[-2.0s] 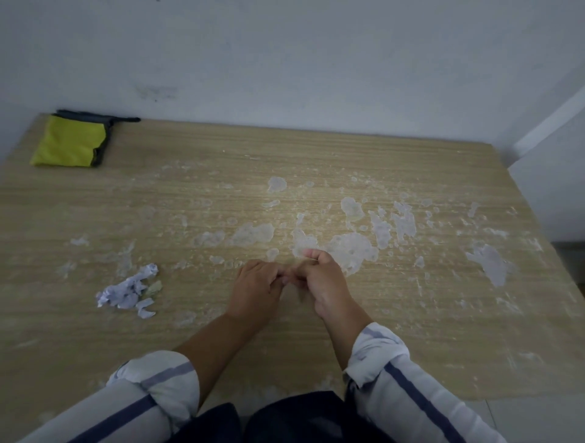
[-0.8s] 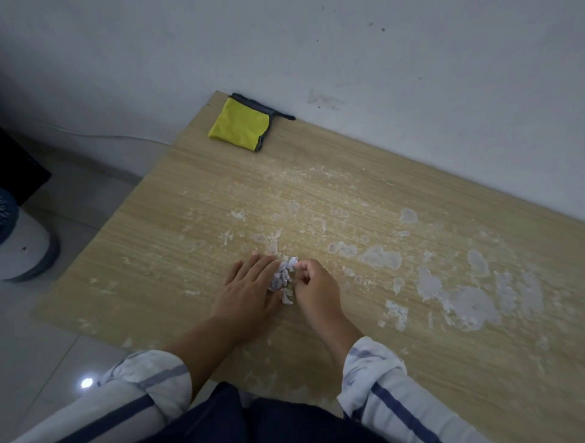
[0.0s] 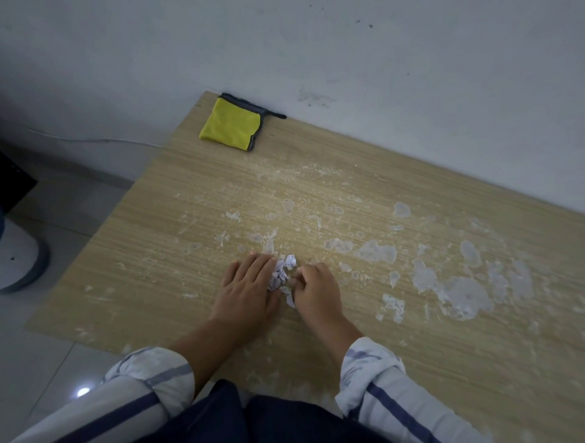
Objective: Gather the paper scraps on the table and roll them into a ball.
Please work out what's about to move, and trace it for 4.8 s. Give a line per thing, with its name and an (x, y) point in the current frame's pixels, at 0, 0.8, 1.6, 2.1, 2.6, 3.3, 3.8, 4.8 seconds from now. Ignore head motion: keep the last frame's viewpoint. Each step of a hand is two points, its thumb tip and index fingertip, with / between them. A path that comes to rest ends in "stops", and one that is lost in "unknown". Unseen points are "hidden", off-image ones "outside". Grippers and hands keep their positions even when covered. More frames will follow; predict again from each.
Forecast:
left hand: (280, 286)/(273, 256) (394, 310)/(381, 274) (470, 285)/(452, 256) (477, 284)/(453, 253) (477, 282)/(458, 258) (460, 260)/(458, 254) (455, 258)/(455, 259) (456, 254)/(458, 257)
right hand: (297, 278)/(294, 280) (408, 301)/(398, 291) (486, 285)/(478, 278) (481, 282)/(479, 273) stops

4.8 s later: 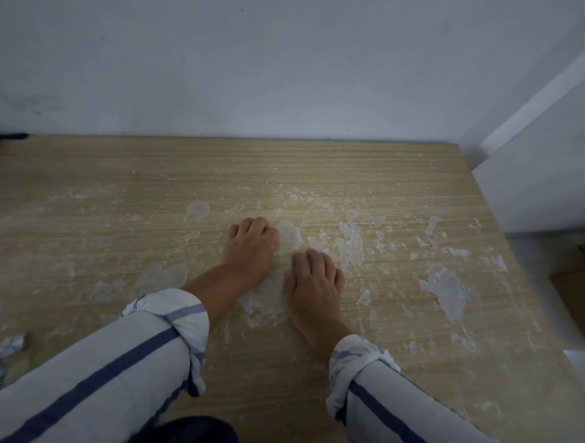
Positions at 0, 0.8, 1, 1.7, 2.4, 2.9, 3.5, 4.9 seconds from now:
crumpled white paper scraps: (9, 352) (9, 352) (9, 352) (9, 352) (9, 352) (9, 352) (9, 352) (38, 357)
left hand: (268, 244)/(273, 245) (279, 240)/(275, 237) (274, 243)/(258, 238) (273, 245)/(265, 247) (268, 245)/(271, 252) (242, 255)/(242, 261) (71, 308)/(62, 306) (3, 396)/outside
right hand: (291, 271)/(298, 257) (292, 274)/(298, 257) (291, 273)/(299, 256) (290, 272)/(299, 258) (289, 272)/(297, 257) (257, 263)/(259, 245) (93, 305)/(87, 304) (32, 363)/(43, 344)

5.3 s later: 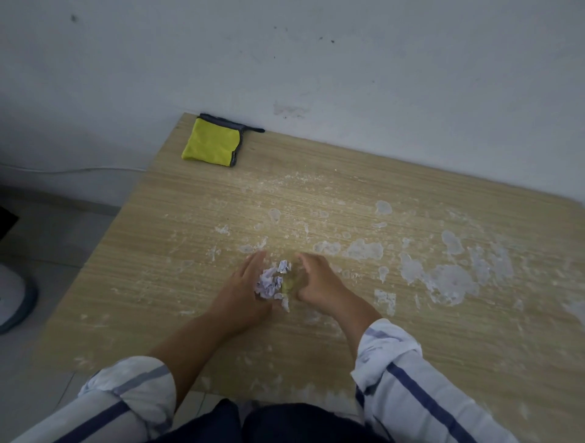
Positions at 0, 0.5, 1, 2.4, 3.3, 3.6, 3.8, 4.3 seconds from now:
crumpled white paper scraps: (273, 283) (269, 281) (265, 281) (288, 272) (290, 283) (287, 284) (287, 284) (291, 280)
left hand: (277, 304)/(263, 248) (266, 281)/(268, 269) (256, 280)/(267, 279) (280, 304)/(274, 293) (286, 286)/(294, 291) (284, 289)/(287, 290) (289, 287)/(288, 286) (282, 283)/(286, 285)
right hand: (298, 291)/(294, 252) (275, 294)/(275, 256) (262, 286)/(262, 261) (283, 273)/(281, 269) (289, 291)/(289, 297) (288, 288)/(283, 293) (287, 296)/(284, 295) (292, 288)/(284, 285)

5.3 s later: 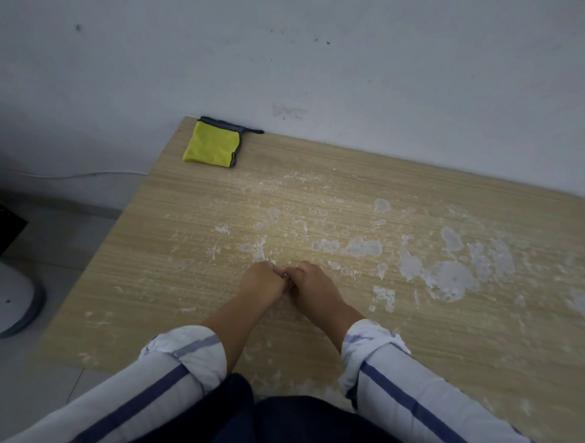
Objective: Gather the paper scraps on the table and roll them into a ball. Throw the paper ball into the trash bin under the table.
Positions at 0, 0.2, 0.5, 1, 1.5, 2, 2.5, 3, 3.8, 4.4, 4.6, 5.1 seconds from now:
crumpled white paper scraps: (288, 277) (292, 278) (304, 253) (294, 282) (334, 259) (430, 276) (548, 302) outside outside (557, 382) (548, 382) (546, 383)
left hand: (289, 279)/(289, 282) (295, 278)/(289, 280) (303, 254)/(299, 256) (294, 285)/(291, 287) (341, 257)/(336, 259) (454, 278)/(450, 278) outside outside outside outside outside outside
right hand: (292, 284)/(285, 279) (294, 281)/(292, 282) (298, 256)/(295, 255) (296, 289)/(285, 285) (335, 263)/(331, 259) (450, 283)/(440, 278) outside/(574, 306) outside outside outside outside/(580, 385) outside/(579, 390)

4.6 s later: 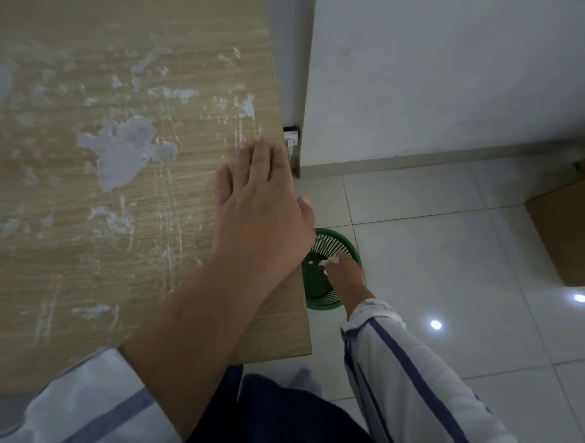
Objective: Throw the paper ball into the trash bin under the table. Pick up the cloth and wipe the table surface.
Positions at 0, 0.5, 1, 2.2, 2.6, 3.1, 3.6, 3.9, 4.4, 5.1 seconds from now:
crumpled white paper scraps: (328, 263) (328, 264) (318, 284) (318, 284) (318, 284) (318, 284) hidden hidden hidden hidden
left hand: (303, 188)/(274, 128) (303, 188)/(276, 126) (305, 190)/(278, 127) (301, 188)/(275, 132) (273, 203)/(261, 159) (109, 159)/(94, 101) outside outside outside outside
right hand: (332, 262)/(335, 258) (337, 263)/(334, 264) (335, 259)/(329, 254) (338, 249)/(329, 262) (330, 187)/(320, 207) (131, 120)/(154, 113) outside outside outside outside

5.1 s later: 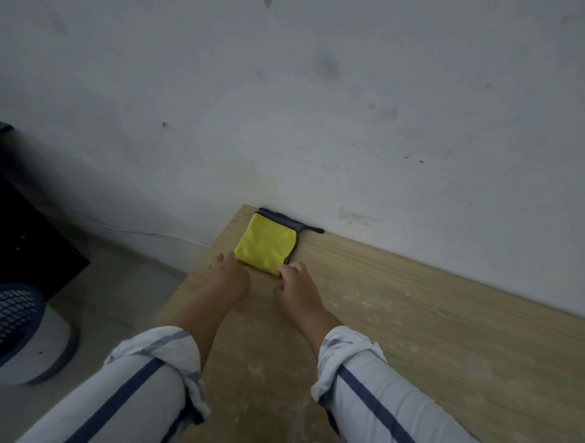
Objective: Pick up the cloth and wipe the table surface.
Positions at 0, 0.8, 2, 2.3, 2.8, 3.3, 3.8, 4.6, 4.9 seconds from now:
yellow cloth with gray trim: (269, 241) (327, 303) outside outside outside outside outside outside (149, 371)
left hand: (240, 269)/(233, 261) (343, 328)/(338, 320) outside outside outside outside/(166, 439) outside/(74, 440) outside (166, 390)/(165, 387)
right hand: (279, 283)/(277, 270) (342, 319)/(330, 303) outside outside outside/(390, 435) outside/(335, 409) (302, 436)/(310, 403) (301, 432)/(310, 398) (302, 430)/(308, 404)

